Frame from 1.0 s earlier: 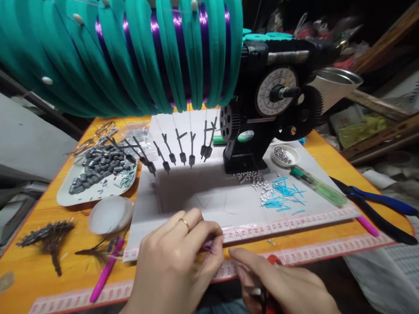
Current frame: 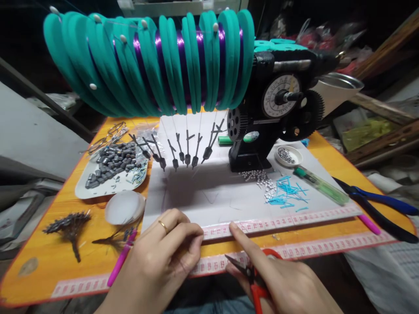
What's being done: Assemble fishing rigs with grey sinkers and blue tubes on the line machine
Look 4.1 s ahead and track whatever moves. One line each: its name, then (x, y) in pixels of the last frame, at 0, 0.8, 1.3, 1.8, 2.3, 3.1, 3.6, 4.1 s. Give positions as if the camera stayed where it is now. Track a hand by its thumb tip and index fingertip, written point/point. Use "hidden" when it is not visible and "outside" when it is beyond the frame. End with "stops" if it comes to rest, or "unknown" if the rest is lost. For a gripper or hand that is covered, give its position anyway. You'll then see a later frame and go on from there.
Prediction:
red-handled scissors: (254, 277) (254, 278) (254, 279) (244, 299) (243, 299) (257, 289) (270, 279) (274, 271)
thin purple fishing line: (204, 233) (204, 233) (203, 233) (213, 275) (209, 275) (210, 279) (214, 252) (232, 246)
left hand: (191, 233)/(204, 236) (191, 230)/(202, 238) (192, 226)/(199, 237) (200, 259)/(212, 275) (203, 265)/(215, 279) (212, 240)/(226, 246) (208, 242)/(231, 235) (222, 238)/(233, 248)
right hand: (254, 268)/(232, 228) (257, 268)/(231, 224) (255, 271)/(233, 224) (236, 312)/(216, 283) (233, 312)/(213, 289) unknown

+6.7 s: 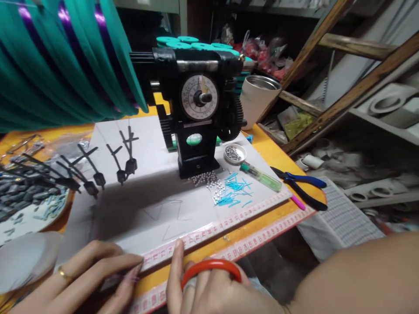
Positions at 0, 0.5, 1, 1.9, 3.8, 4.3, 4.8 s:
red-handled scissors: (209, 269) (220, 271) (220, 274) outside hidden hidden (209, 301)
thin purple fishing line: (137, 276) (137, 279) (139, 281) outside (158, 306) (155, 276) (173, 256)
right hand: (198, 270)/(175, 247) (201, 272)/(180, 250) (195, 269)/(179, 255) outside unknown

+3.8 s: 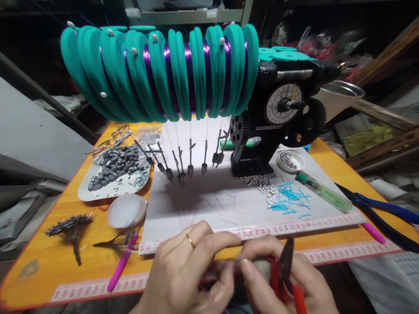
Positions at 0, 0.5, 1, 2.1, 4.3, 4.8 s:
red-handled scissors: hidden hidden (260, 284) (253, 288) (285, 313) (296, 286)
thin purple fishing line: (226, 265) (219, 243) (227, 234) (204, 240) (228, 267) (223, 237)
left hand: (221, 254)/(236, 246) (220, 229)/(230, 236) (223, 225)/(231, 231) (196, 236)/(206, 242) (215, 258)/(234, 252) (219, 229)/(230, 238)

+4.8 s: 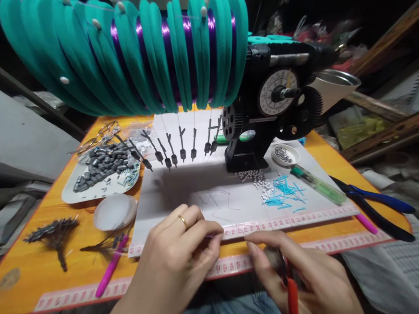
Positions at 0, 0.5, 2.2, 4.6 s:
red-handled scissors: (290, 284) hidden (238, 305) hidden
thin purple fishing line: (216, 237) (217, 233) (203, 273) (214, 275)
left hand: (212, 229)/(223, 238) (214, 225)/(225, 232) (188, 268)/(203, 285) (213, 265)/(230, 254)

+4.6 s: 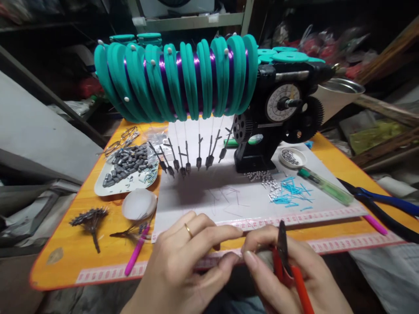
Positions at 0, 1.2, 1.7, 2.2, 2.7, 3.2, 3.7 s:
red-handled scissors: hidden hidden (262, 269) (262, 268) (262, 269) (262, 269) (251, 283)
thin purple fishing line: (229, 254) (233, 226) (218, 227) (209, 229) (198, 238) (198, 239) (219, 247)
left hand: (227, 247)/(242, 237) (225, 216)/(232, 225) (212, 220)/(221, 226) (201, 222)/(211, 227) (201, 221)/(208, 227) (203, 220)/(208, 227) (209, 241)/(222, 251)

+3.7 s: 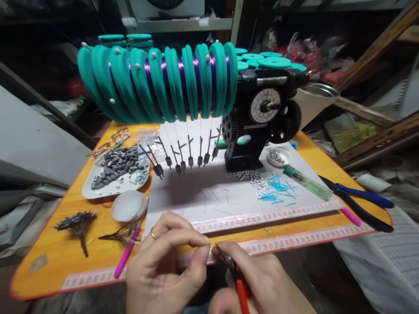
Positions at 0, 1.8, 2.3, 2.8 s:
red-handled scissors: (238, 279) (319, 157) (327, 163) (327, 163)
thin purple fishing line: (206, 245) hidden (185, 227) (182, 232)
right hand: (213, 286)/(209, 266) (309, 149)/(301, 142) (217, 250)/(212, 218) (212, 190)/(206, 172)

